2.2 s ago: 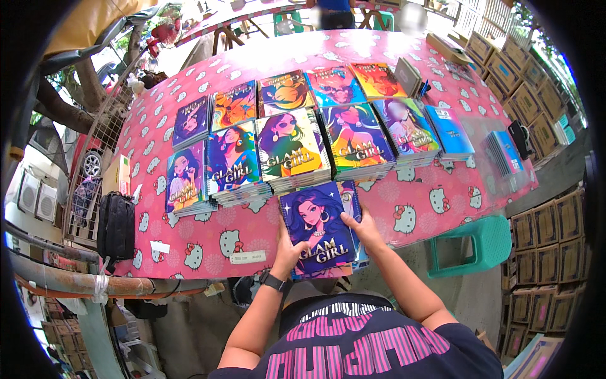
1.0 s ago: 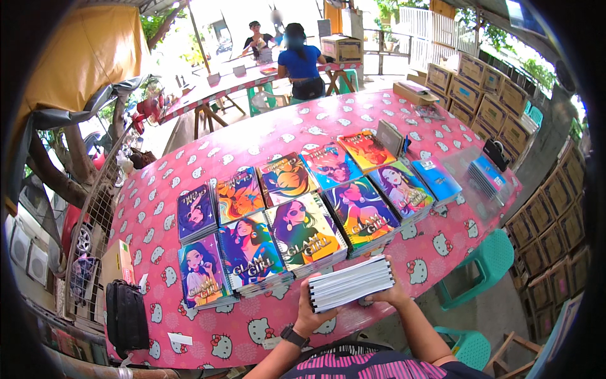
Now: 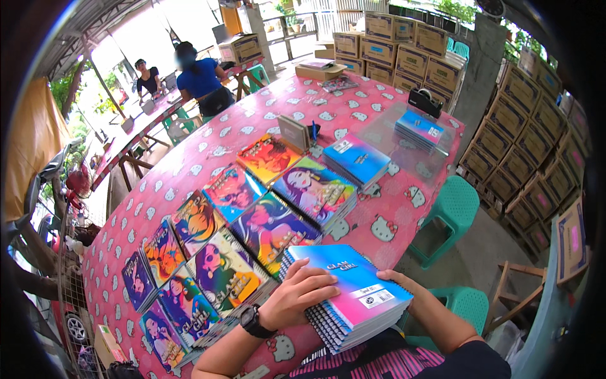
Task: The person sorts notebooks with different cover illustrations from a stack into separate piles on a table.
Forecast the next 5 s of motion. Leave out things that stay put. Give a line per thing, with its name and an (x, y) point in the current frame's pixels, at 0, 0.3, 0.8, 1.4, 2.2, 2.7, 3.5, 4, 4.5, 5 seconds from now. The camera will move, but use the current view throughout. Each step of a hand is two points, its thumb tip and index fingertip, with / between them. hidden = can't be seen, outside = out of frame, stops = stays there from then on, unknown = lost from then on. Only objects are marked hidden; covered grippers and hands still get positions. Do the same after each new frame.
stack of Glam Girl spiral notebooks: (347, 292) (382, 178) (350, 149) stops
stack of Glam Girl spiral notebooks: hidden hidden hidden hidden (335, 295) (309, 321) (301, 330) (295, 338) (288, 340) (278, 346)
left hand: (318, 306)/(336, 287) (326, 231)/(289, 187) (289, 275)/(239, 259) (271, 270)/(271, 268) (316, 292)/(317, 281) (295, 334)/(287, 325) (279, 337)/(274, 328) (275, 342)/(271, 335) (269, 345)/(260, 340) (257, 350)/(244, 343)
right hand: (381, 269)/(362, 278) (413, 178)/(395, 177) (356, 150)/(357, 154) (322, 220)/(317, 206) (345, 303)/(329, 295) (265, 174)/(266, 173) (288, 267)/(274, 252) (282, 309)/(270, 305) (233, 205)/(237, 202) (249, 309)/(230, 294)

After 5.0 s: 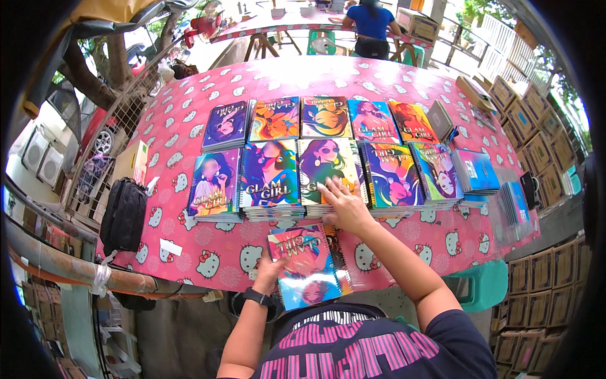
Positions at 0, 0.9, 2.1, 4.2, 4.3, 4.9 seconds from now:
stack of Glam Girl spiral notebooks: (307, 267) (271, 268) (255, 272) (251, 267) (252, 266) (324, 240)
left hand: (288, 257)/(279, 243) (247, 256)/(251, 249) (237, 264)/(235, 256) (241, 265)/(240, 254) (242, 267)/(241, 255) (306, 266)/(295, 229)
right hand: (326, 216)/(323, 192) (330, 127)/(327, 123) (277, 134)/(275, 132) (274, 262)/(290, 233) (274, 262)/(290, 234) (345, 260)/(352, 216)

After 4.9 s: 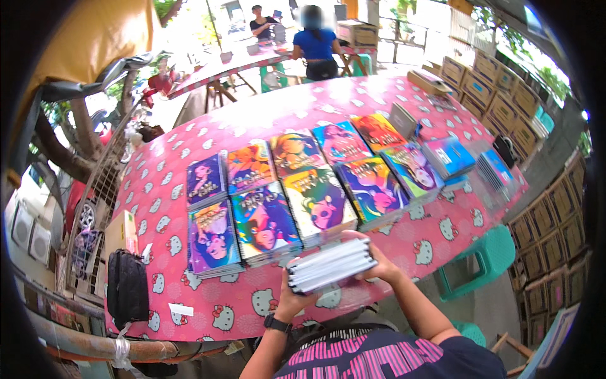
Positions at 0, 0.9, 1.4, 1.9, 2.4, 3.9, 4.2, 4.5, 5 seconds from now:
stack of Glam Girl spiral notebooks: (329, 265) (455, 212) (450, 147) (444, 136) stops
stack of Glam Girl spiral notebooks: hidden hidden hidden hidden hidden (355, 276) (335, 281) (332, 293) (321, 301)
red and yellow notebook: (378, 132) (378, 132) (378, 132) (378, 132) (378, 132) (380, 127) (368, 246) (331, 293) hidden
purple and rainbow notebook: hidden hidden hidden hidden hidden (372, 188) (372, 188) (372, 188) (321, 301)
left hand: (319, 294)/(299, 263) (443, 225)/(457, 220) (435, 157)/(446, 149) (425, 126)/(415, 123) (413, 119)/(412, 121) (340, 281)/(343, 277) (316, 272)/(330, 268) (318, 289)/(316, 280) (304, 290)/(303, 284)
right hand: (354, 278)/(349, 236) (487, 223)/(469, 222) (469, 152)/(467, 152) (456, 191)/(451, 193) (443, 181)/(445, 182) (388, 132)/(385, 131) (369, 285)/(363, 267) (365, 228)/(362, 207) (335, 265)/(327, 250)

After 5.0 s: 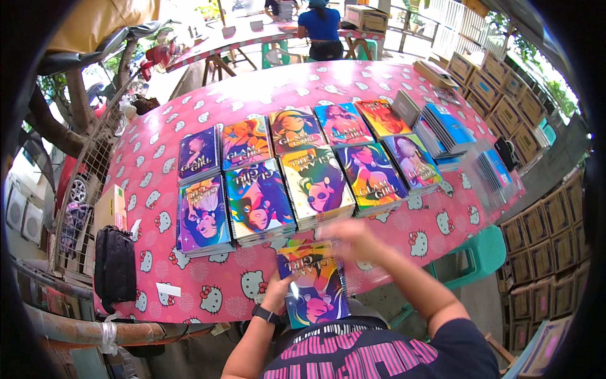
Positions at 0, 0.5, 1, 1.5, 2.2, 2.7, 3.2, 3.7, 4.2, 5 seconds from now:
stack of Glam Girl spiral notebooks: (313, 284) (297, 286) (291, 285) (285, 286) (271, 279) (273, 283) (268, 293) (256, 296) stops
purple and rainbow notebook: (313, 284) (297, 285) hidden hidden hidden hidden hidden hidden hidden hidden
light blue and pink notebook: (343, 123) (347, 122) (290, 285) hidden hidden hidden hidden hidden hidden hidden
cream and green notebook: (316, 183) (316, 183) (322, 183) (286, 287) hidden hidden hidden hidden hidden hidden
dark blue and teal notebook: (259, 198) (259, 198) (259, 198) (259, 198) (259, 198) (254, 205) (262, 295) hidden hidden hidden
left hand: (297, 272)/(297, 265) (270, 274)/(275, 272) (275, 276)/(274, 269) (268, 280)/(262, 268) (245, 279)/(248, 268) (231, 276)/(250, 270) (244, 292)/(241, 283) (225, 291)/(230, 284) (232, 295)/(233, 289) (219, 298)/(228, 287)
right hand: (333, 250)/(327, 233) (353, 133)/(352, 129) (325, 220)/(319, 211) (292, 153)/(291, 133) (286, 235)/(286, 204) (276, 242)/(264, 228) (253, 160)/(250, 149) (217, 245)/(204, 218) (209, 176)/(201, 162) (263, 286)/(274, 260)

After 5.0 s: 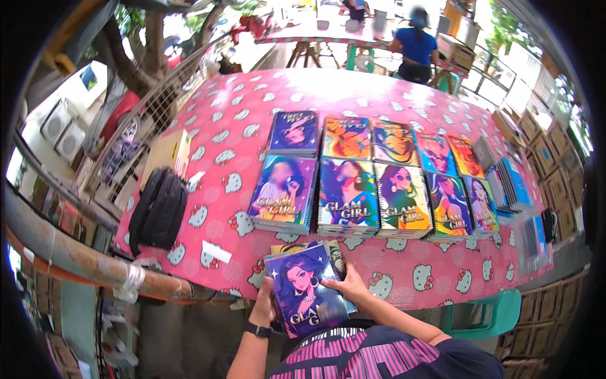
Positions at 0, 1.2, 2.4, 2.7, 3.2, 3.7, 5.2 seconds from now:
stack of Glam Girl spiral notebooks: (307, 289) (395, 289) (513, 177) (517, 178) stops
stack of Glam Girl spiral notebooks: hidden hidden hidden hidden hidden (484, 225) (380, 288)
left hand: (274, 279)/(283, 270) (377, 285)/(375, 262) (497, 156)/(493, 160) (497, 146)/(489, 144) (498, 144)/(494, 143) (458, 231)/(461, 236) (371, 284)/(355, 267)
right hand: (325, 280)/(337, 257) (429, 282)/(420, 262) (527, 186)/(528, 191) (536, 185)/(528, 183) (538, 187)/(538, 185) (481, 255)/(482, 236) (445, 241)/(449, 223)

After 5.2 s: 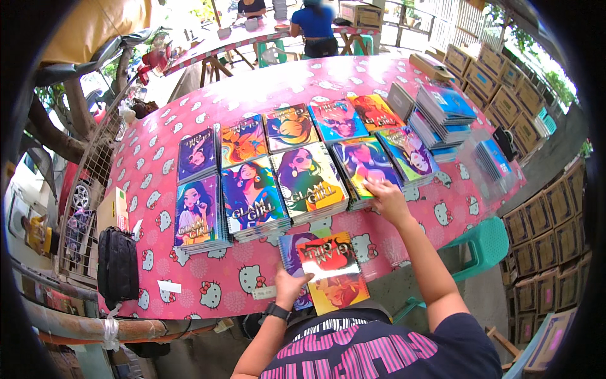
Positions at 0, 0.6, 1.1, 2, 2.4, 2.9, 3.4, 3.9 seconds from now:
stack of Glam Girl spiral notebooks: (322, 272) (312, 274) (303, 272) (290, 278) (291, 277) (283, 280) (281, 286) (278, 282)
light blue and pink notebook: (337, 120) (337, 120) (318, 183) hidden hidden hidden hidden hidden
orange and brown notebook: (290, 127) (290, 127) (290, 127) (290, 127) (284, 129) (280, 272) hidden hidden
dark blue and teal notebook: (253, 194) (253, 194) (253, 194) (253, 194) (253, 194) (253, 194) (259, 247) (274, 284)
left hand: (309, 272)/(290, 261) (297, 275)/(284, 266) (267, 267)/(276, 267) (274, 272)/(268, 266) (273, 276)/(263, 272) (245, 275)/(257, 269) (240, 277)/(250, 272) (255, 286)/(252, 277)
right hand: (370, 203)/(366, 184) (326, 142)/(326, 128) (336, 214)/(331, 206) (292, 217)/(281, 207) (280, 151)/(277, 140) (294, 269)/(281, 256) (283, 265)/(269, 262) (251, 155)/(252, 148)

